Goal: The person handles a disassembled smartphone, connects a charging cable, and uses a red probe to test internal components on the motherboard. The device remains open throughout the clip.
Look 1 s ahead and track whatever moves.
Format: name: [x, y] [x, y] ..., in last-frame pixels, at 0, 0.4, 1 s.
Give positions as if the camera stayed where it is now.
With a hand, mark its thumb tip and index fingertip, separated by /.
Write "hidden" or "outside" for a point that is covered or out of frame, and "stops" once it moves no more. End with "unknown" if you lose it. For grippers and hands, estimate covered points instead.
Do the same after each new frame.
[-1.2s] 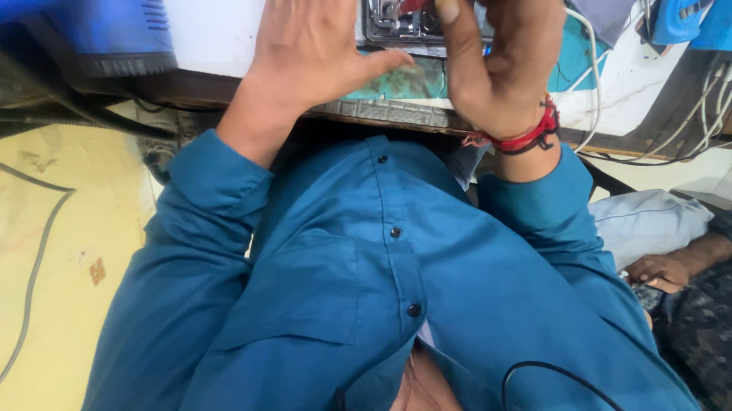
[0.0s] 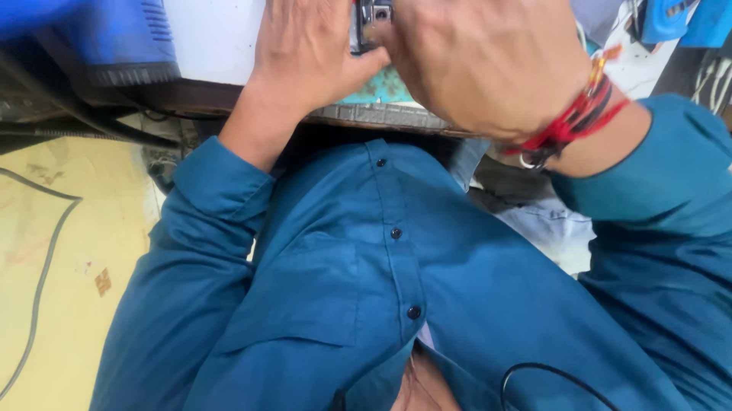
right hand: [401, 39]/[418, 17] [407, 42]/[414, 20] [380, 35]/[403, 17]

